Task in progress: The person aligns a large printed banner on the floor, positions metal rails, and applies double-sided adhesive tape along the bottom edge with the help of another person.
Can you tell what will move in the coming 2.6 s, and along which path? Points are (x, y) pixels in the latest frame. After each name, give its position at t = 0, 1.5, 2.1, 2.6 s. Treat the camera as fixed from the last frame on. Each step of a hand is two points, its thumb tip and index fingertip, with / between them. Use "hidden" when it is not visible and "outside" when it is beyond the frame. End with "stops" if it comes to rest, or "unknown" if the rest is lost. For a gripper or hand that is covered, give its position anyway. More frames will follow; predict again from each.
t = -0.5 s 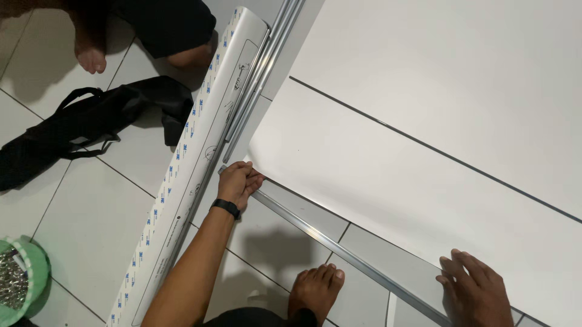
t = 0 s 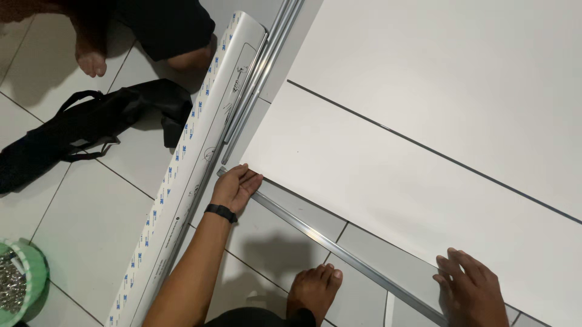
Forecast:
thin dark metal strip: (444, 156) (455, 163) (412, 219) (388, 226)
left hand: (248, 170)/(247, 173) (336, 110)/(347, 109) (282, 164)/(299, 164) (287, 186)/(300, 184)
right hand: (441, 278)/(442, 266) (550, 219)/(548, 212) (522, 286)/(514, 268) unknown

